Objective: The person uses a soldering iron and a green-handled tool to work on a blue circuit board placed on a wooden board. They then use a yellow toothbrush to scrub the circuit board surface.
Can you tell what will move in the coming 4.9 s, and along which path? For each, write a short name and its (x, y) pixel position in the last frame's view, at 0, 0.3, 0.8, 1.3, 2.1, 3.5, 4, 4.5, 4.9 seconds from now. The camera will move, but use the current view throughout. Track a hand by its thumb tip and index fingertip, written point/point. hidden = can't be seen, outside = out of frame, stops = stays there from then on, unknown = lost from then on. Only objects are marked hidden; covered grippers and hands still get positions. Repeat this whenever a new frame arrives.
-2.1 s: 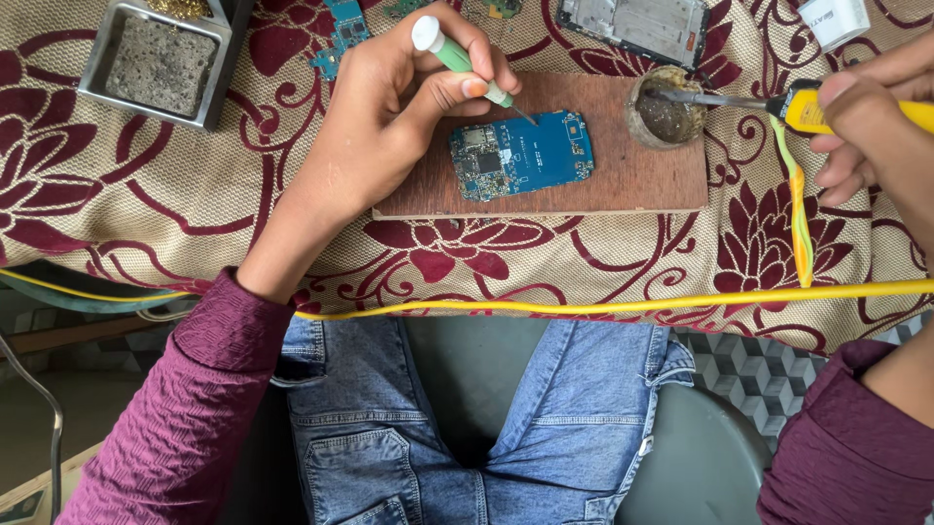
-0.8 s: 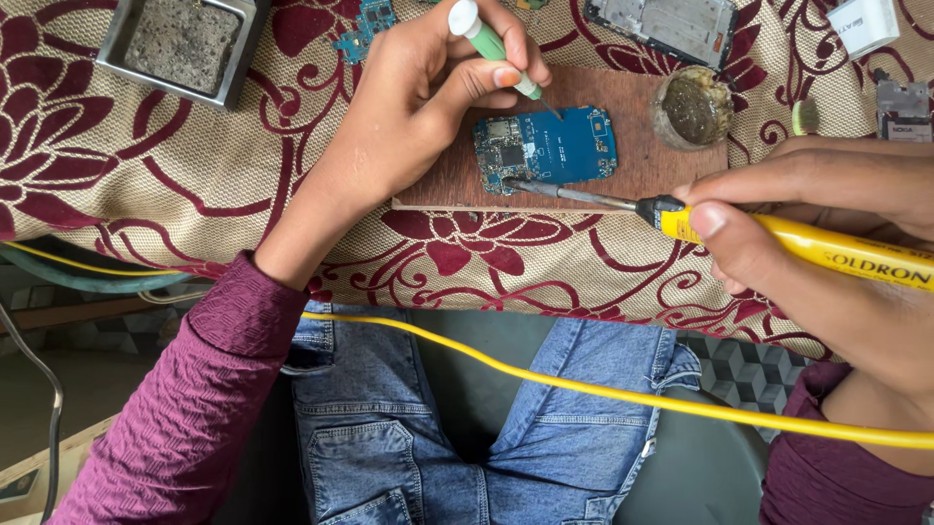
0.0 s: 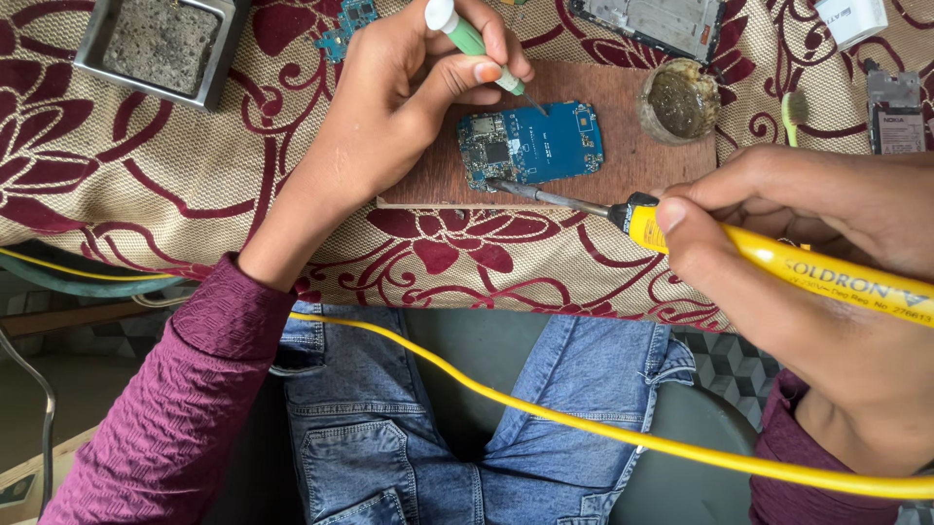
yellow soldering iron: (759, 252) (752, 257) (745, 263) (741, 267) (738, 269) outside outside (64, 11) (64, 11)
green-handled screwdriver: (482, 55) (483, 56) (482, 53) (481, 56) (480, 56) (591, 415) (609, 400) (349, 133) (363, 161)
left hand: (492, 56)/(495, 64) (491, 57)/(491, 67) (492, 52)/(497, 59) (491, 53)/(498, 58) (490, 52)/(496, 62) (584, 462)/(585, 457) (638, 440)/(635, 430) (455, 218)/(459, 191) (401, 221)/(412, 197)
right hand: (666, 218)/(667, 214) (659, 214)/(666, 209) (657, 226)/(663, 216) (656, 229)/(659, 219) (655, 230)/(658, 217) outside unknown

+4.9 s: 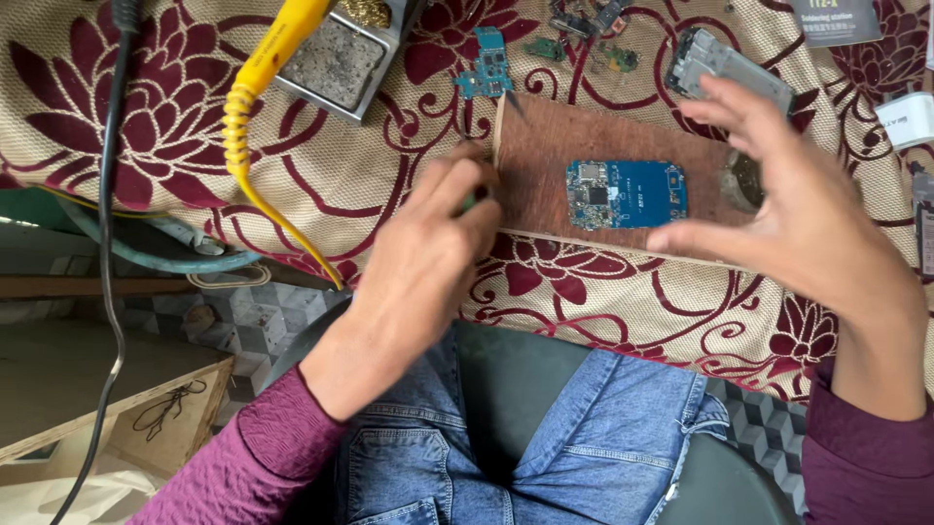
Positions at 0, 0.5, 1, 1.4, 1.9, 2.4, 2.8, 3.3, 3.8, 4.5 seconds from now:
green-handled screwdriver: (473, 187) (467, 180) (468, 170) (452, 166) stops
large blue circuit board: (626, 194) (626, 194) (630, 191) (598, 185) (607, 199) (587, 221) (586, 223) (588, 226) (575, 226) (586, 224)
yellow toothbrush: (860, 235) (860, 235) (860, 235) (845, 261) (837, 275) (730, 304) (679, 288) (694, 303) (648, 297) (626, 260)
left hand: (470, 242)/(487, 223) (422, 206)/(471, 178) (439, 172)/(453, 155) (532, 247)/(507, 177) (579, 246)/(581, 161) (557, 271)/(566, 231) (554, 271)/(572, 233) (550, 276)/(568, 238) (552, 272)/(552, 203) (560, 271)/(567, 189)
right hand: (653, 224)/(702, 79) (638, 259)/(643, 92) (616, 239)/(687, 100) (726, 193)/(809, 115) (834, 278)/(846, 269) (740, 339)/(740, 301) (699, 319)/(690, 285) (678, 306)/(671, 267) (669, 347)/(667, 312) (633, 287)/(618, 250)

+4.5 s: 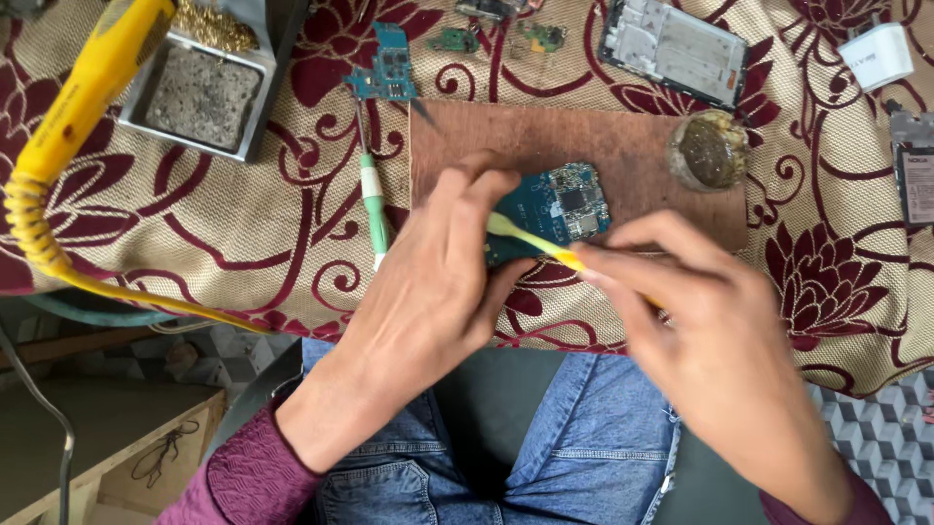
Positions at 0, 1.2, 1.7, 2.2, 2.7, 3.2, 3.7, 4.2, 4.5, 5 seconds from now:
large blue circuit board: (537, 214) (535, 210) (535, 210) (536, 206) (545, 199) (540, 201) (539, 201) (530, 190) (534, 196) (528, 201)
yellow toothbrush: (571, 258) (581, 257) (577, 257) (583, 261) (571, 265) (573, 245) (553, 229) (515, 207) (628, 261) (616, 288)
left hand: (518, 268)/(504, 183) (472, 333)/(465, 232) (516, 381)/(547, 337) (491, 334)/(511, 295) (492, 326)/(512, 293) (479, 327)/(476, 323) (483, 323)/(479, 327) (469, 322)/(464, 326) (471, 318)/(472, 309) (518, 261)/(481, 136)
right hand: (596, 275)/(574, 238) (605, 275)/(591, 247) (603, 276)/(590, 249) (620, 301)/(607, 266) (571, 258)/(556, 223) (595, 255)/(572, 228) (592, 238)/(576, 218) (563, 244)/(549, 215) (653, 294)/(641, 261) (636, 337)/(629, 297)

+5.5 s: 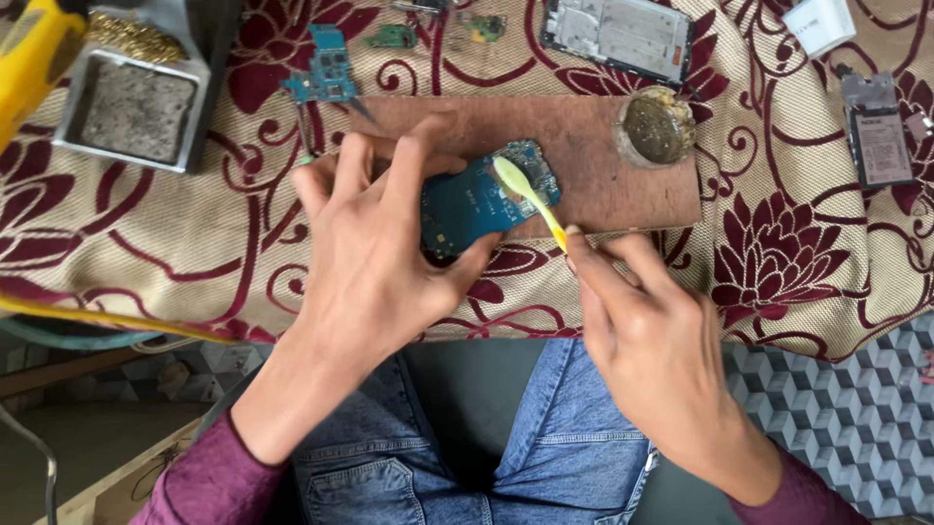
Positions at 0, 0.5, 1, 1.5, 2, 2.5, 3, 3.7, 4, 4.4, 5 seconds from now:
yellow toothbrush: (562, 238) (601, 233) (628, 232) (613, 245) (562, 257) (580, 256) (595, 275) (621, 225) (627, 223) (643, 220) (599, 213)
left hand: (487, 246)/(440, 116) (485, 247)/(446, 151) (461, 248)/(464, 161) (459, 248)/(458, 166) (465, 255)/(457, 166) (470, 251)/(457, 163) (464, 251)/(457, 159) (472, 252)/(460, 162) (478, 250)/(464, 163) (479, 254)/(478, 167) (478, 251)/(476, 169)
right hand: (590, 286)/(580, 243) (636, 278)/(610, 234) (650, 239)/(610, 218) (674, 273)/(642, 251) (638, 293)/(600, 256) (612, 298)/(598, 258) (614, 313)/(603, 273) (652, 253)/(626, 228) (651, 240)/(622, 224) (661, 221)/(628, 212) (661, 232)/(634, 228)

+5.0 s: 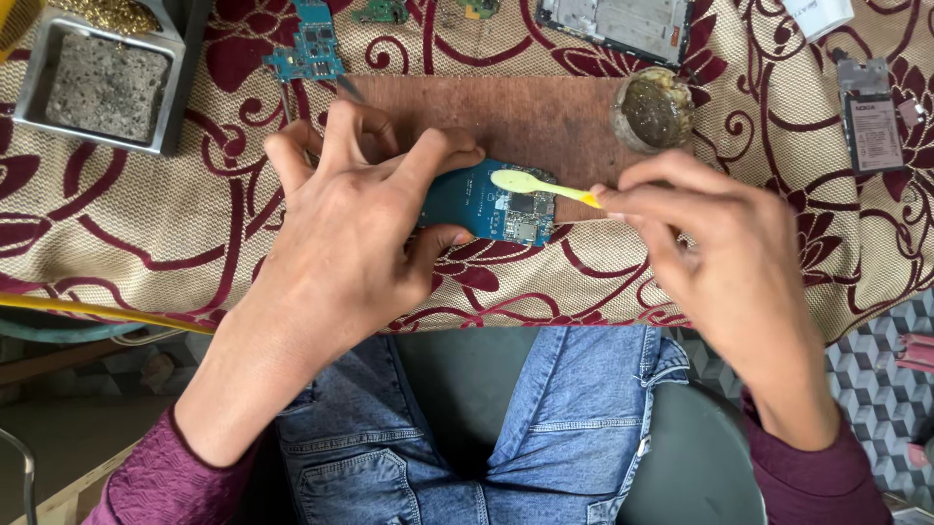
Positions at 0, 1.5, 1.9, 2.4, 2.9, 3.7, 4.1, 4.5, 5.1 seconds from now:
large blue circuit board: (485, 201) (480, 200) (482, 198) (476, 198) (486, 155) (496, 155) (496, 157) (507, 160) (508, 158)
yellow toothbrush: (593, 198) (586, 211) (625, 256) (619, 260) (616, 237) (601, 244) (610, 239) (606, 223) (614, 199)
left hand: (470, 237)/(468, 152) (446, 233)/(461, 148) (462, 233)/(464, 148) (424, 256)/(472, 196) (418, 250)/(459, 170) (451, 245)/(476, 172) (454, 242)/(478, 171) (447, 256)/(465, 137) (453, 247)/(480, 153)
right hand: (654, 218)/(627, 214) (633, 251)/(615, 225) (654, 270)/(625, 261) (649, 278)/(619, 261) (650, 278)/(636, 244) (621, 270)/(600, 234) (648, 265)/(615, 237) (652, 250)/(611, 223) (668, 213)/(620, 198)

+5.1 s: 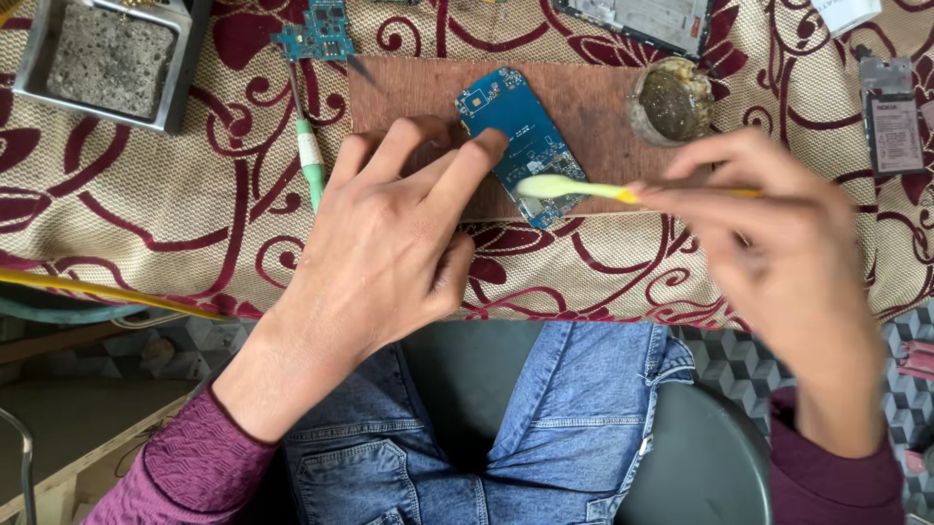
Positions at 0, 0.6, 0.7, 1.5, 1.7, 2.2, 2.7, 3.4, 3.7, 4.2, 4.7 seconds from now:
large blue circuit board: (521, 147) (520, 155) (522, 155) (521, 164) (521, 164) (521, 164) (517, 167) stops
yellow toothbrush: (628, 194) (626, 208) (652, 204) (661, 200) (623, 203) (633, 227) (581, 244) (560, 272) (565, 310) (541, 268) (575, 213)
left hand: (461, 238)/(493, 142) (459, 236)/(487, 175) (460, 237)/(489, 176) (444, 226)/(496, 169) (440, 228)/(496, 169) (437, 229)/(495, 169) (429, 241)/(491, 181) (426, 239)/(486, 179) (423, 229)/(482, 178) (422, 232)/(480, 146) (419, 235)/(466, 143)
right hand: (682, 210)/(633, 193) (703, 226)/(659, 211) (701, 221)/(658, 213) (703, 221)/(654, 208) (701, 231)/(651, 211) (669, 263)/(632, 246) (599, 316)/(592, 268) (571, 348)/(561, 296) (578, 375)/(566, 321) (570, 348)/(552, 294) (640, 245)/(594, 225)

